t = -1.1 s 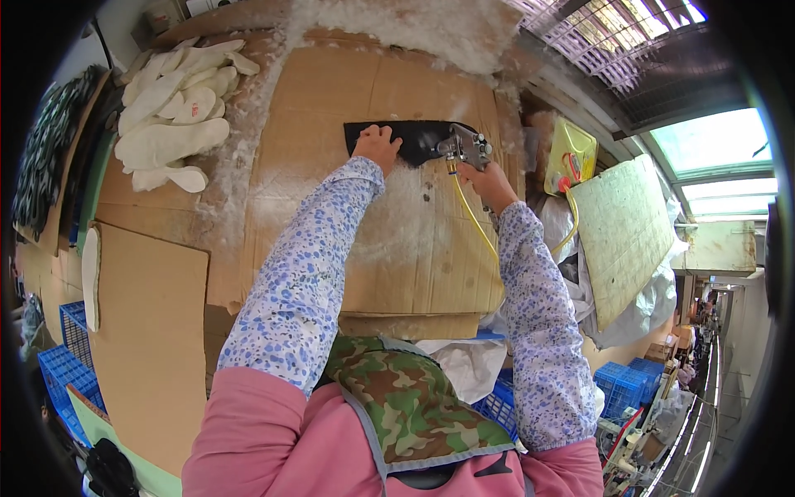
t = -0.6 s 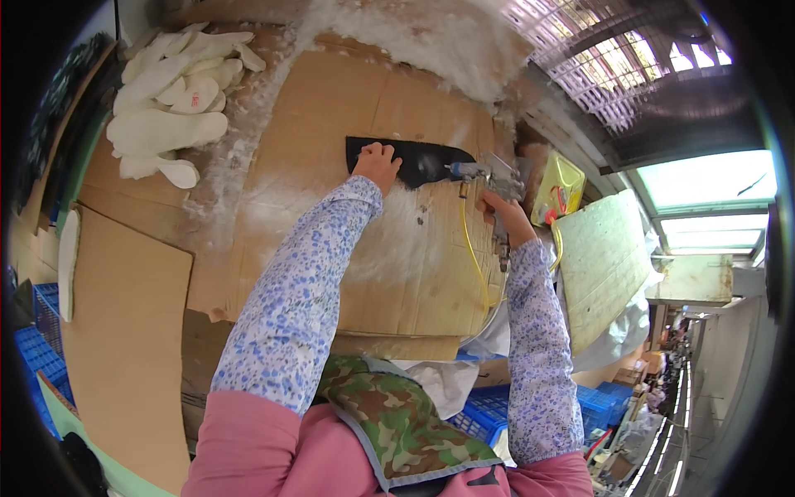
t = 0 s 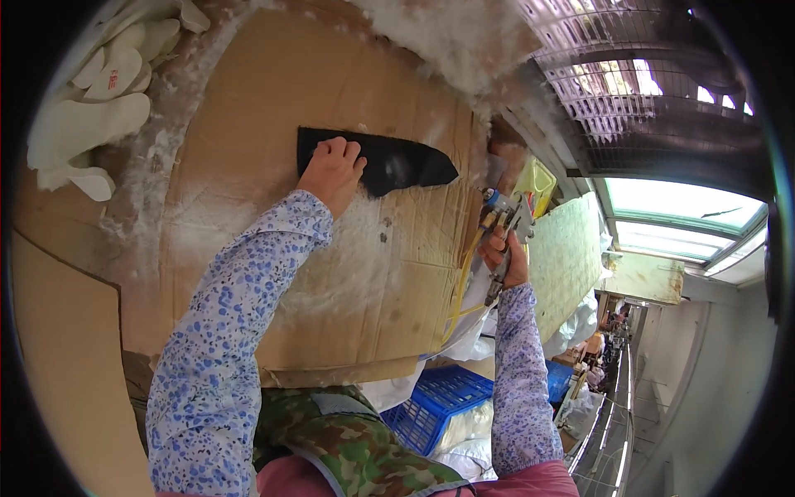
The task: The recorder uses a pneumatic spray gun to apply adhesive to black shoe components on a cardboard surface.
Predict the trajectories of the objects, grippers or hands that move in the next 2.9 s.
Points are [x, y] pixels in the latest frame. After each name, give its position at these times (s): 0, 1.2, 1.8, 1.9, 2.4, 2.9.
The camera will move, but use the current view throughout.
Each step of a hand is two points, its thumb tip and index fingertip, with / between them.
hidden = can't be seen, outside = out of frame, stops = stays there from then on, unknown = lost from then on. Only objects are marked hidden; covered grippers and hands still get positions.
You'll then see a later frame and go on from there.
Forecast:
metal pneumatic spray gun with yellow hose: [512, 219] [473, 184] [482, 184] [482, 185] [438, 178] [437, 184]
right hand: [512, 231]/[499, 233] [457, 199]/[455, 208] [463, 198]/[459, 210] [463, 199]/[459, 210] [427, 202]/[427, 214] [421, 209]/[420, 214]

